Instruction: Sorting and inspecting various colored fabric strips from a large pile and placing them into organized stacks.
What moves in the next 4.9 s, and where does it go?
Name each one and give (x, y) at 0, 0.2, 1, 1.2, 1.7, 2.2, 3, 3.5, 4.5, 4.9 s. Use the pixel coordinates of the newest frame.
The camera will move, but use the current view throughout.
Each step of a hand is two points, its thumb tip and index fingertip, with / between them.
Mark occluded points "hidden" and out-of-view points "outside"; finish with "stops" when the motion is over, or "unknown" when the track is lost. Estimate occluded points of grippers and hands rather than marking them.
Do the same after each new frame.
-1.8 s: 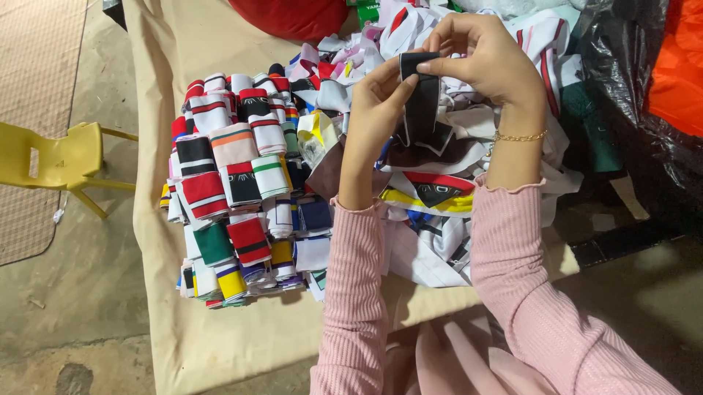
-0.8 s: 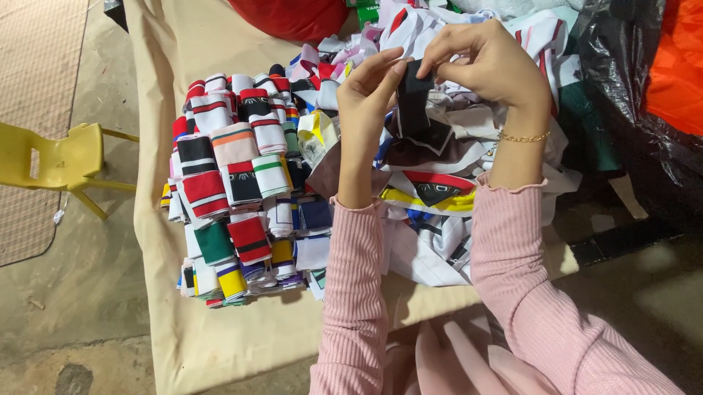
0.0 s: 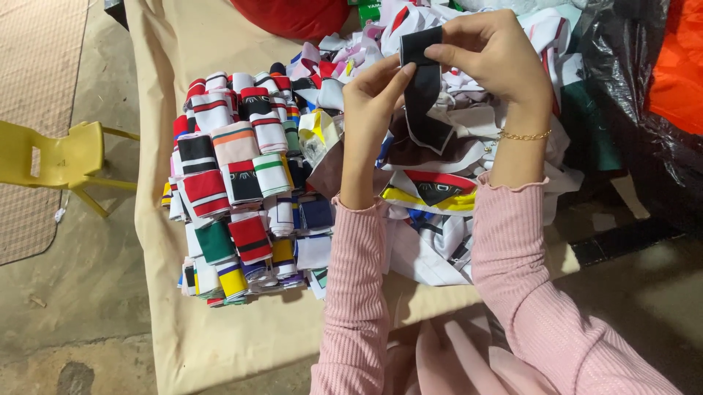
left hand: (410, 70)/(409, 53) (401, 68)/(406, 49) (399, 62)/(400, 45) (390, 56)/(401, 41) (397, 61)/(402, 47) (406, 70)/(409, 47) (403, 63)/(404, 40) (395, 61)/(400, 49) (408, 77)/(412, 61) (400, 79)/(409, 55)
right hand: (425, 50)/(448, 60) (426, 61)/(420, 55) (419, 76)/(415, 63) (425, 66)/(431, 67) (423, 67)/(422, 56) (431, 59)/(426, 43) (423, 69)/(418, 51) (420, 68)/(415, 64) (415, 57)/(411, 43) (420, 57)/(416, 49)

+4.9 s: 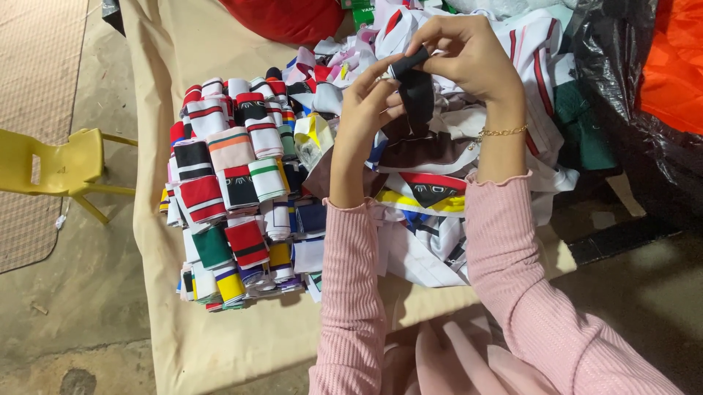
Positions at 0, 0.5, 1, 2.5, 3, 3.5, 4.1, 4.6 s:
black fabric strip with white edge: (413, 81) (400, 83) (401, 76) (399, 75) (372, 64) (233, 104) (247, 98) (246, 105)
left hand: (393, 82)/(403, 58) (370, 60)/(392, 53) (379, 65)/(389, 50) (390, 70)/(389, 51) (364, 65)/(357, 44) (336, 92)/(343, 73) (334, 94)/(343, 83) (351, 96)/(359, 90)
right hand: (413, 60)/(408, 52) (418, 68)/(403, 70) (403, 69)/(402, 69) (426, 60)/(408, 66) (375, 61)/(375, 49) (230, 97)/(226, 82) (241, 90)/(241, 88) (248, 106)/(252, 101)

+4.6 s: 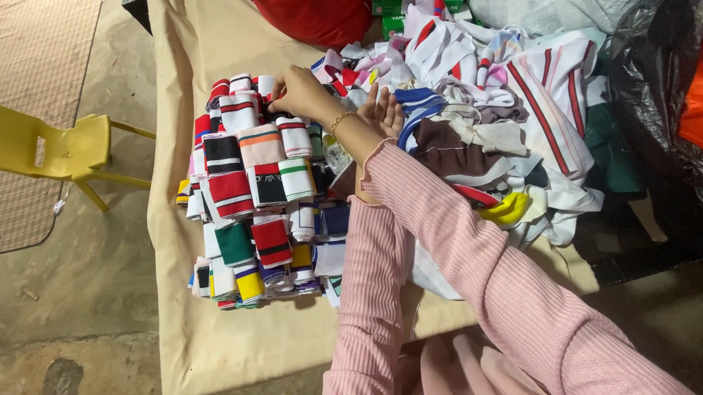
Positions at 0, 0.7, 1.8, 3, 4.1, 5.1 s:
blue strip with white stripes: (420, 105) (423, 115) (412, 123) (387, 136) (423, 67) (429, 50)
brown strip with white edge: (450, 151) (450, 151) (450, 151) (450, 151) (390, 133) (370, 146)
cream fabric strip: (487, 132) (487, 132) (487, 132) (401, 75) (460, 126) (427, 74)
left hand: (374, 108)/(382, 103) (416, 114)/(414, 104) (416, 127)/(409, 121) (346, 99)/(385, 74) (442, 179)/(443, 157) (484, 164)/(461, 164)
right hand: (270, 110)/(274, 106) (436, 112)/(440, 116) (482, 75)/(493, 59) (380, 115)/(387, 109) (457, 66)/(451, 65) (493, 122)/(483, 124)

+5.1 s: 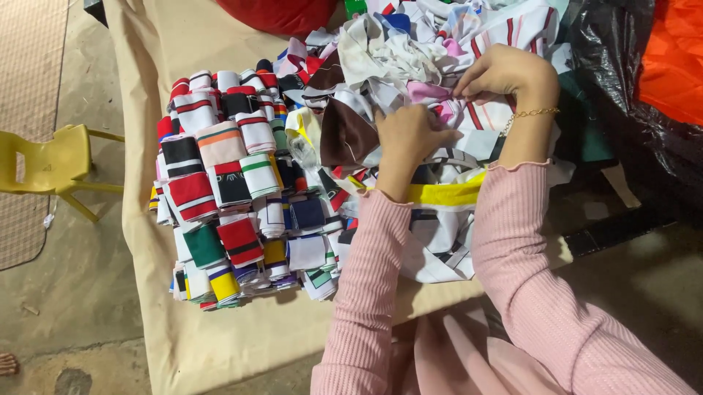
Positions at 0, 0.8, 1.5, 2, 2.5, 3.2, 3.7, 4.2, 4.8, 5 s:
black, red and white lettered strip: hidden hidden hidden hidden hidden hidden hidden (389, 59) (384, 59) (360, 67)
brown strip with white edge: (343, 126) (356, 127) (373, 128) (357, 124) (403, 48) (407, 68) stops
pink and white fabric strip: (428, 94) (379, 72) (401, 68) hidden hidden (463, 118) stops
mauve-grey fabric strip: hidden (396, 31) (447, 26) (447, 26) (447, 26) (447, 26) (447, 26) hidden hidden hidden
left hand: (460, 135)/(438, 137) (350, 80)/(352, 67) (378, 87)/(371, 97) (357, 108)/(360, 102) (373, 119)/(368, 110) (351, 148)/(363, 146) (354, 91)/(357, 83) (379, 81)/(390, 92) (327, 58)/(336, 43) (338, 51)/(346, 28)
right hand: (466, 92)/(457, 95) (410, 89)/(426, 80) (409, 139)/(384, 85) (418, 92)/(408, 88) (428, 56)/(420, 54) (380, 135)/(372, 105) (376, 154)/(360, 147) (426, 16)/(412, 24) outside (417, 18)/outside

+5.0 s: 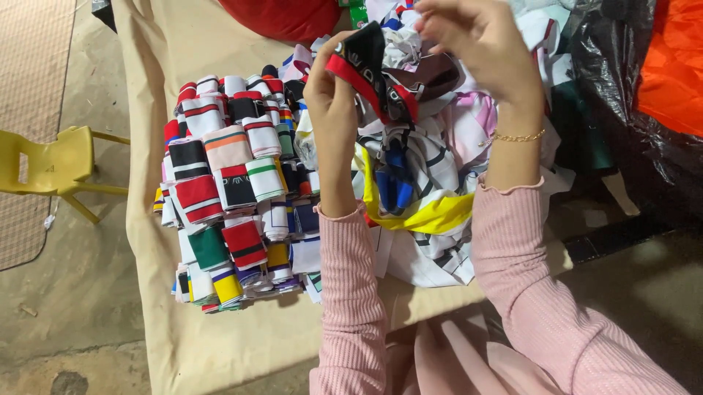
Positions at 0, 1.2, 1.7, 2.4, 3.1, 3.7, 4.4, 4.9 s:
black, red and white lettered strip: (371, 75) (362, 74) (409, 54) (402, 95) (410, 86) (387, 64) (396, 87) (417, 54)
left hand: (346, 58)/(354, 37) (336, 63)/(340, 57) (357, 83)/(379, 97) (351, 97)/(352, 102) (408, 117)/(423, 118) (395, 87)/(374, 65) (376, 74)/(385, 65) (420, 108)/(427, 105)
right hand: (423, 28)/(418, 7) (380, 89)/(384, 97) (451, 6)/(445, 21) (422, 42)/(432, 66) (428, 11)/(407, 29) (407, 36)/(384, 17) (431, 25)/(417, 38) (439, 24)/outside

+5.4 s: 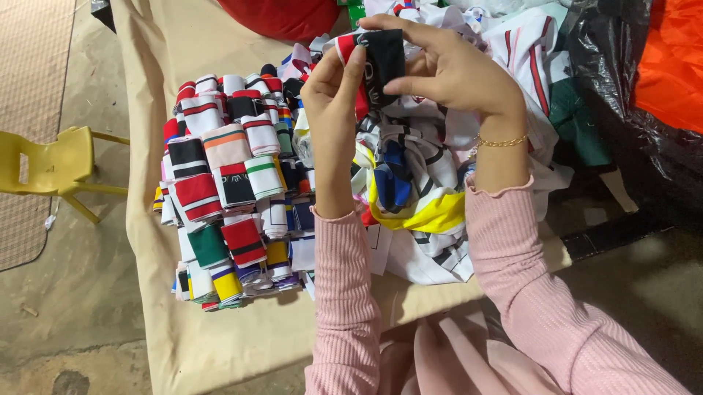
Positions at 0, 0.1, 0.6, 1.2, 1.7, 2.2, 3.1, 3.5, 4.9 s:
black, red and white lettered strip: (373, 66) (376, 67) (373, 96) (411, 66) (408, 81) (369, 97) (341, 93) (347, 94) (415, 56)
left hand: (360, 57)/(367, 42) (377, 63)/(382, 62) (350, 64)/(406, 59) (410, 115)/(433, 86) (398, 82)/(405, 78) (354, 73)/(377, 73) (308, 54)/(339, 14) (320, 54)/(356, 25) (351, 67)/(363, 51)
right hand: (384, 93)/(361, 24) (386, 79)/(367, 4) (434, 18)/outside outside (435, 29)/(397, 26) (423, 10)/(407, 5) (378, 80)/(360, 46) (376, 109)/(382, 119) outside

